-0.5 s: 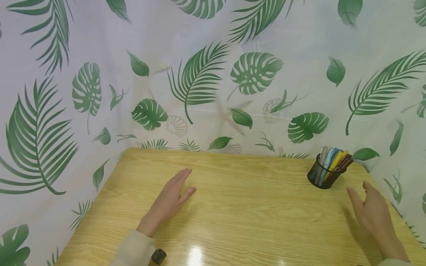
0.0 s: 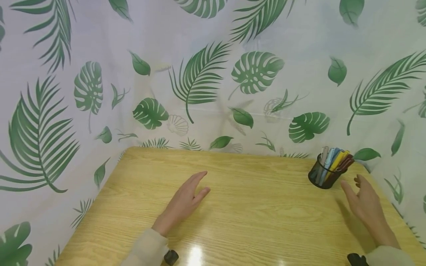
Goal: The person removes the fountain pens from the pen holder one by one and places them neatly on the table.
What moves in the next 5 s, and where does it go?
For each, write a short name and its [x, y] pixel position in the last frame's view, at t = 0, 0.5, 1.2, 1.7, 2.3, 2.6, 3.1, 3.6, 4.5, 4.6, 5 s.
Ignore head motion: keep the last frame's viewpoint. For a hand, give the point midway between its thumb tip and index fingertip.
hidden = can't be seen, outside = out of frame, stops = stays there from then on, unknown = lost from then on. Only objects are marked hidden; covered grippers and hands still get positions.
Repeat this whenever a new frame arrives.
black mesh pen holder: [324, 175] [324, 175] [322, 175] [314, 175] [300, 177] [294, 180] [288, 183] [282, 190] [270, 194] [268, 194] [259, 196]
left hand: [215, 176] [227, 178] [237, 178] [243, 177] [253, 175] [259, 174] [270, 172] [276, 170] [269, 171] [267, 170] [259, 171]
right hand: [347, 173] [341, 164] [337, 163] [330, 162] [316, 163] [311, 164] [304, 167] [298, 171] [285, 176] [282, 177] [273, 178]

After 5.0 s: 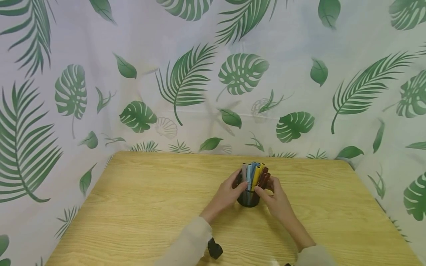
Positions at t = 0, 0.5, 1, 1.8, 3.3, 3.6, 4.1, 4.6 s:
black mesh pen holder: [249, 195] [236, 196] [222, 198] [210, 198] [203, 195] stops
left hand: [248, 170] [236, 171] [222, 173] [209, 173] [202, 171] stops
right hand: [262, 177] [250, 177] [232, 179] [222, 178] [217, 174] [218, 172] [220, 172] [226, 166]

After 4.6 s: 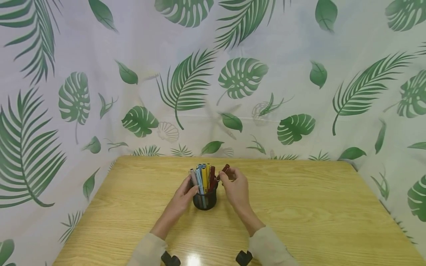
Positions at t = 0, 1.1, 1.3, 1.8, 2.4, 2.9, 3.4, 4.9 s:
dark red fountain pen: [220, 176] [226, 175] [229, 174] [240, 171] [258, 173] [261, 177] [256, 183] [244, 198]
right hand: [227, 169] [239, 166] [241, 165] [253, 162] [268, 162] [270, 164] [264, 168] [250, 181]

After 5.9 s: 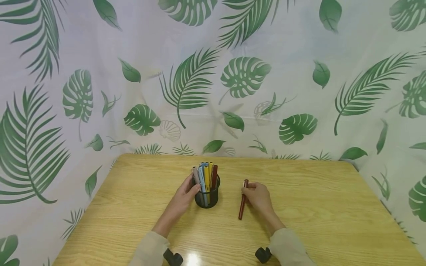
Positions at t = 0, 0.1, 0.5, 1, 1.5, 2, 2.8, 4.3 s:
right hand: [248, 184] [248, 184] [247, 185] [246, 185] [248, 184] [245, 178] [226, 168] [225, 165]

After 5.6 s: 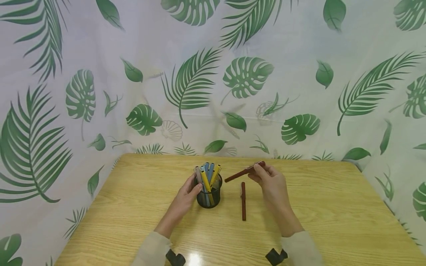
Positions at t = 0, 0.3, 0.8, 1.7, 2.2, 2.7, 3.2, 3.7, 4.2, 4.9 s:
dark red fountain pen: [245, 171] [262, 173] [282, 178] [277, 189] [271, 192] [266, 197] [261, 199] [257, 200] [255, 200] [253, 201]
right hand: [257, 163] [270, 161] [287, 164] [281, 170] [275, 173] [270, 176] [266, 177] [262, 178] [259, 179] [256, 180]

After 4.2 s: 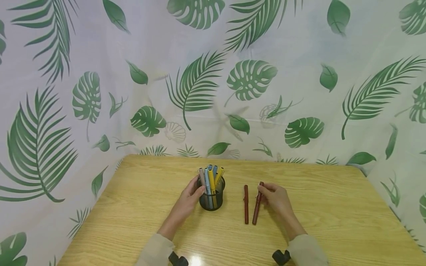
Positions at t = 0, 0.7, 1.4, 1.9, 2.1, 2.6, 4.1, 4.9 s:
right hand: [262, 181] [259, 183] [259, 185] [259, 186] [260, 186] [260, 182] [231, 170] [222, 171]

